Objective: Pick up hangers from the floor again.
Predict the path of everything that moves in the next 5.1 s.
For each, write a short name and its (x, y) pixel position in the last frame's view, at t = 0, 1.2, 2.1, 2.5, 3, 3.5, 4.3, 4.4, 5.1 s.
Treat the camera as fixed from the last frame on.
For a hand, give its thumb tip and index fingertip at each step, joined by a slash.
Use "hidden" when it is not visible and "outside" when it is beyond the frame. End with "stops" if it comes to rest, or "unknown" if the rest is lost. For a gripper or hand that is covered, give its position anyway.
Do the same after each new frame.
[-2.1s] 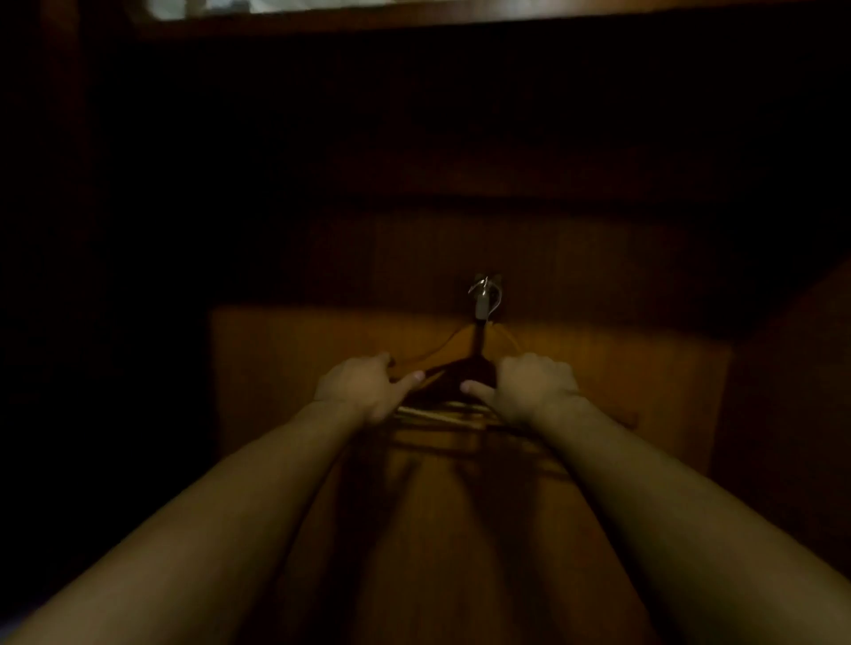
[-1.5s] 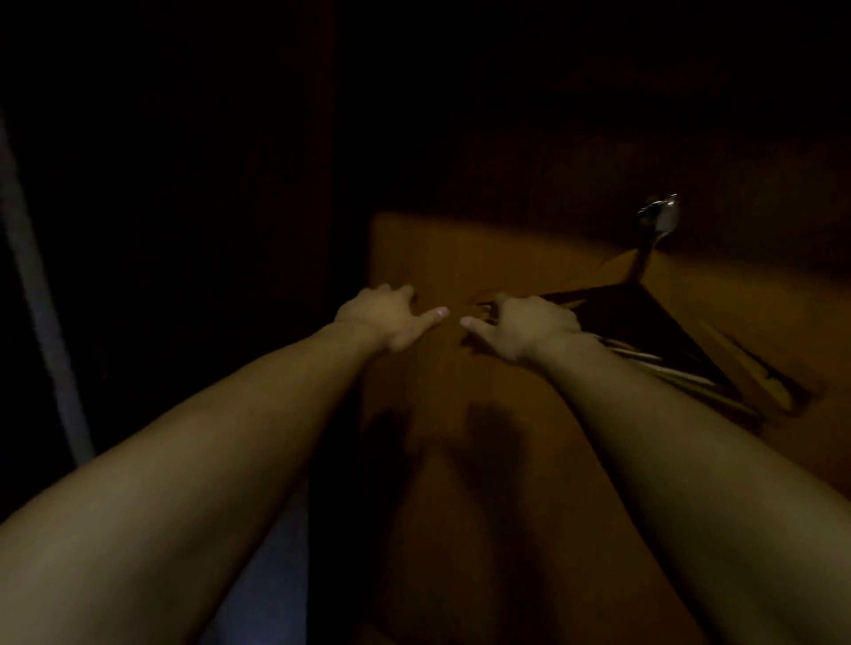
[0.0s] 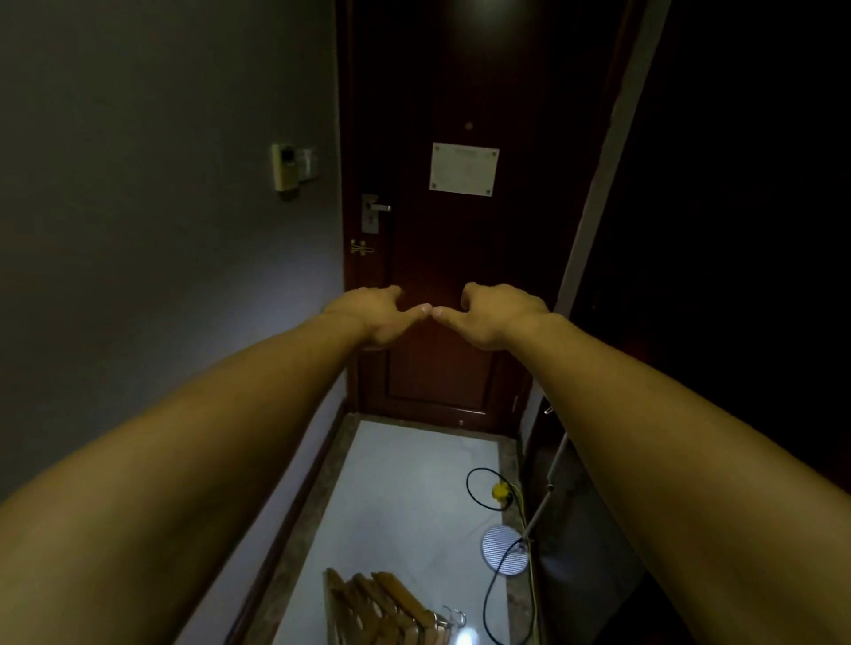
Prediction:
wooden hanger: (340, 614) (340, 614) (340, 614) (340, 614) (340, 614) (340, 614) (340, 614) (340, 614) (344, 632)
left hand: (427, 306)/(395, 287) (332, 344)/(315, 339) (351, 403)/(336, 406) (351, 441)/(339, 444) (344, 507)/(332, 517) (354, 577)/(342, 582) (354, 629)/(342, 633) (352, 637)/(340, 644) outside
right hand: (431, 306)/(469, 295) (341, 346)/(372, 344) (359, 410)/(385, 421) (359, 452)/(380, 472) (340, 535)/(356, 556) (343, 618)/(354, 643) outside outside outside

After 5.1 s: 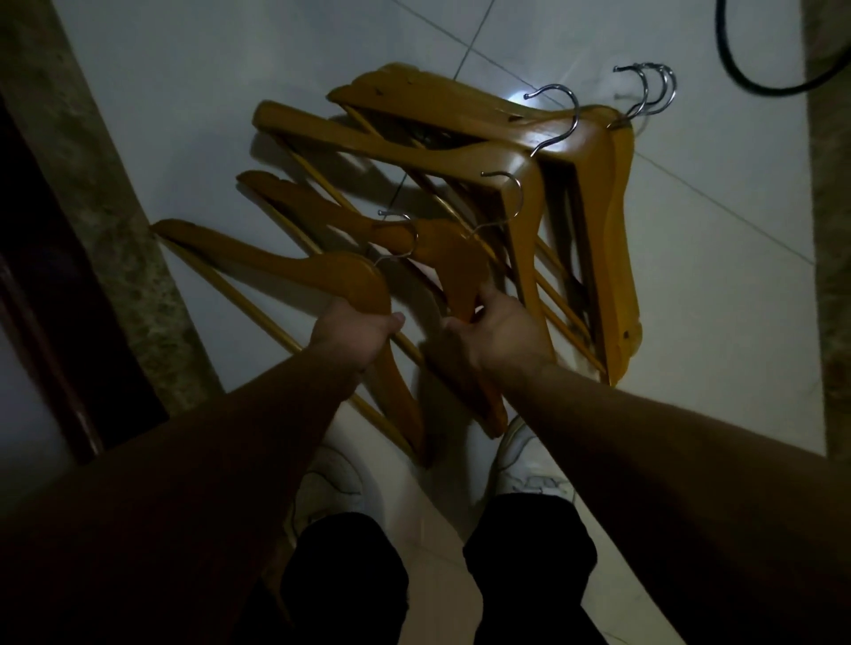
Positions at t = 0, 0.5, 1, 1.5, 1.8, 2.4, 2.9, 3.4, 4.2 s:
wooden hanger: (352, 281) (327, 303) outside hidden hidden hidden hidden hidden hidden
wooden hanger: (451, 254) (435, 290) hidden hidden hidden hidden hidden hidden hidden
left hand: (403, 310)/(372, 317) (401, 335)/(367, 335) (205, 518)/(145, 416) unknown
right hand: (441, 316)/(455, 295) (435, 385)/(445, 353) outside/(559, 469) unknown

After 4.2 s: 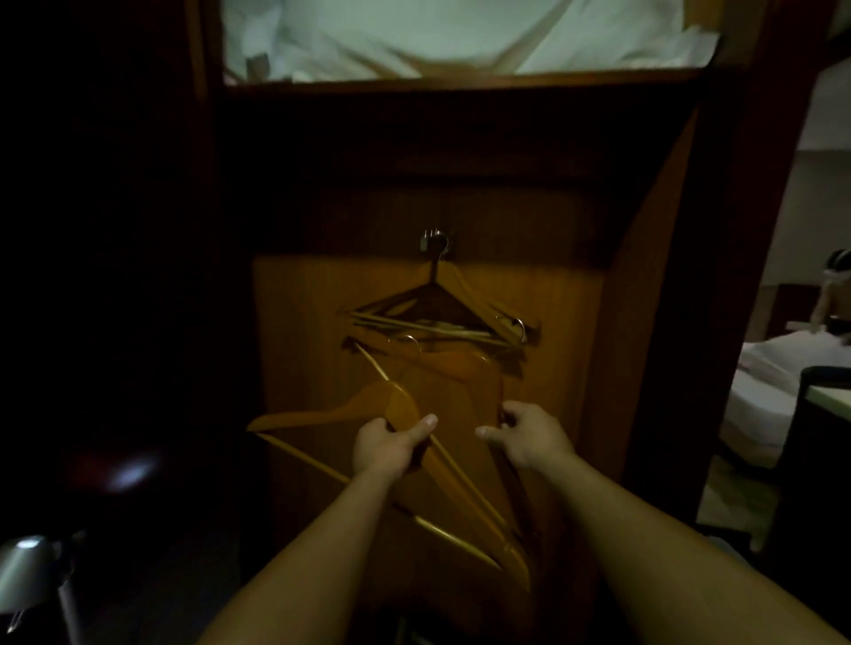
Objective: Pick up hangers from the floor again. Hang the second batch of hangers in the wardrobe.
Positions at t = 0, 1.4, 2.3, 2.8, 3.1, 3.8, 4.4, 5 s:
wooden hanger: (391, 404) (409, 298) (414, 305) (436, 284) (444, 274) (437, 281) (437, 276) hidden
wooden hanger: (476, 370) (446, 266) (446, 279) (456, 271) hidden hidden hidden hidden
left hand: (433, 414)/(417, 429) (436, 311)/(423, 321) (438, 318)/(425, 328) (456, 294)/(448, 309) (457, 282)/(454, 295) (431, 300)/(424, 293) (418, 317)/(408, 307) (304, 332)/(275, 316)
right hand: (473, 427)/(494, 404) (462, 288)/(466, 282) (461, 298)/(463, 288) (452, 307)/(461, 305) (458, 296)/(460, 292) (453, 298)/(456, 293) (434, 301)/(435, 284) (305, 330)/(306, 300)

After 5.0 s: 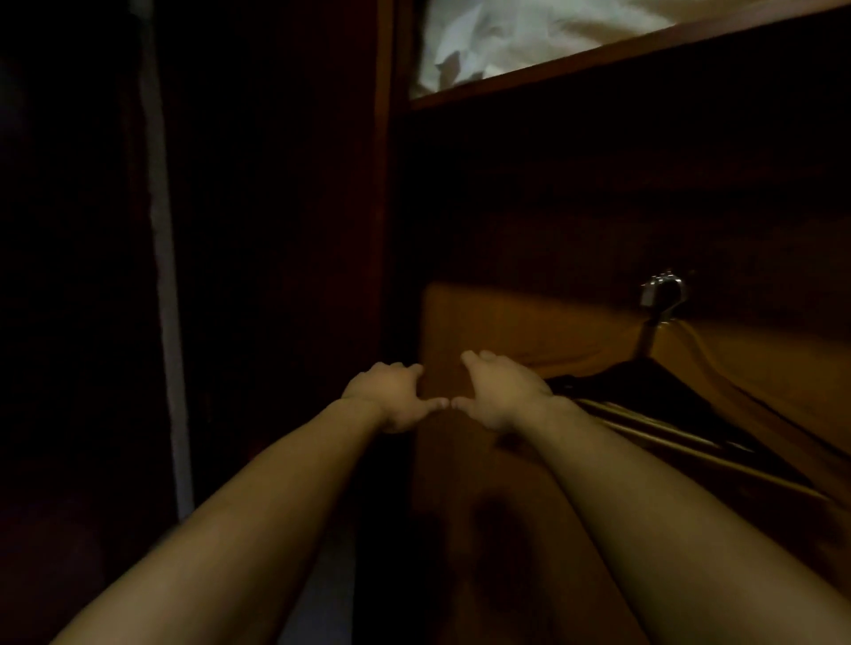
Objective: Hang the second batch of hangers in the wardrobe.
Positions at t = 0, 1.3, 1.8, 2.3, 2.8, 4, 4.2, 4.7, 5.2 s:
left hand: (449, 397)/(422, 366) outside outside outside outside outside outside outside outside
right hand: (451, 395)/(460, 354) outside outside outside outside outside outside outside outside

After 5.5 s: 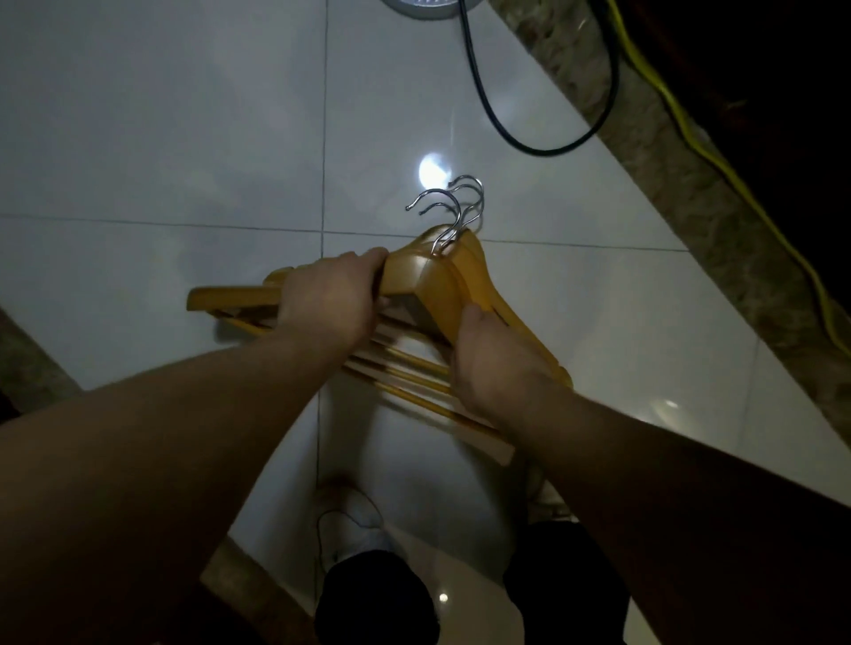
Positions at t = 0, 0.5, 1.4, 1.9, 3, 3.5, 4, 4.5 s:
pair of wooden hangers: (422, 279) (425, 287) (427, 300) (429, 238) hidden hidden hidden hidden
left hand: (388, 294)/(388, 265) (376, 303)/(378, 271) (386, 333)/(378, 283) (370, 288)/(326, 233) unknown
right hand: (454, 352)/(464, 325) (442, 344)/(468, 308) (464, 345)/(480, 321) (494, 329)/(526, 306) unknown

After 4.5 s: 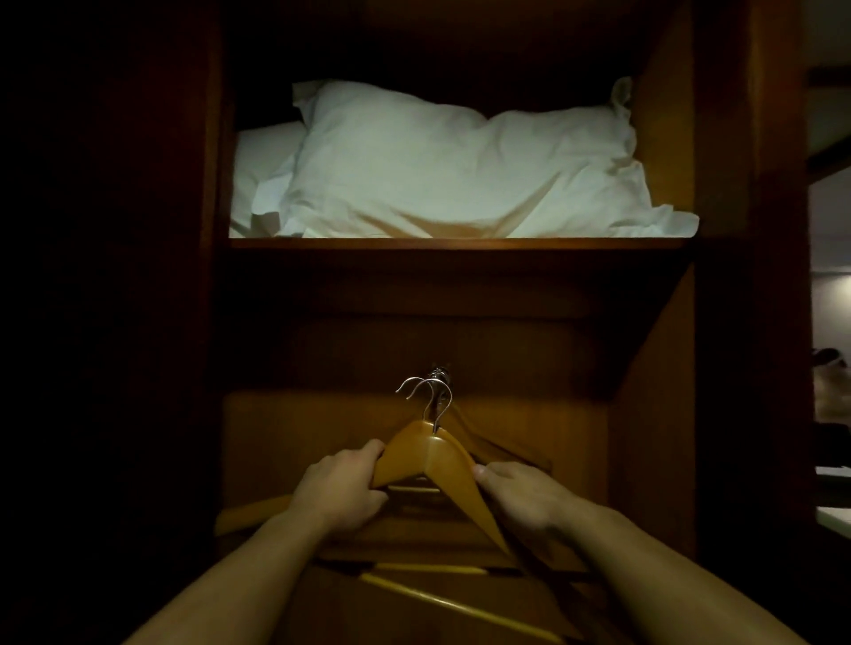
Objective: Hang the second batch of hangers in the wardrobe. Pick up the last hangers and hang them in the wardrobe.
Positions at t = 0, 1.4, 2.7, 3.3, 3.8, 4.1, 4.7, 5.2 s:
pair of wooden hangers: (427, 455) (454, 428) (451, 410) (438, 422) (437, 425) (432, 426) (444, 435) (457, 443)
left hand: (390, 486)/(392, 441) (425, 450)/(422, 409) (440, 424)/(425, 422) (423, 439)/(406, 430) (416, 443)/(402, 437) (396, 445)/(389, 427) (361, 481)/(332, 459) outside/(102, 627)
right hand: (472, 461)/(467, 483) (480, 420)/(488, 440) (457, 422)/(474, 407) (441, 439)/(454, 414) (448, 447)/(468, 433) (457, 463)/(475, 457) (408, 486)/(432, 488) (277, 596)/(304, 552)

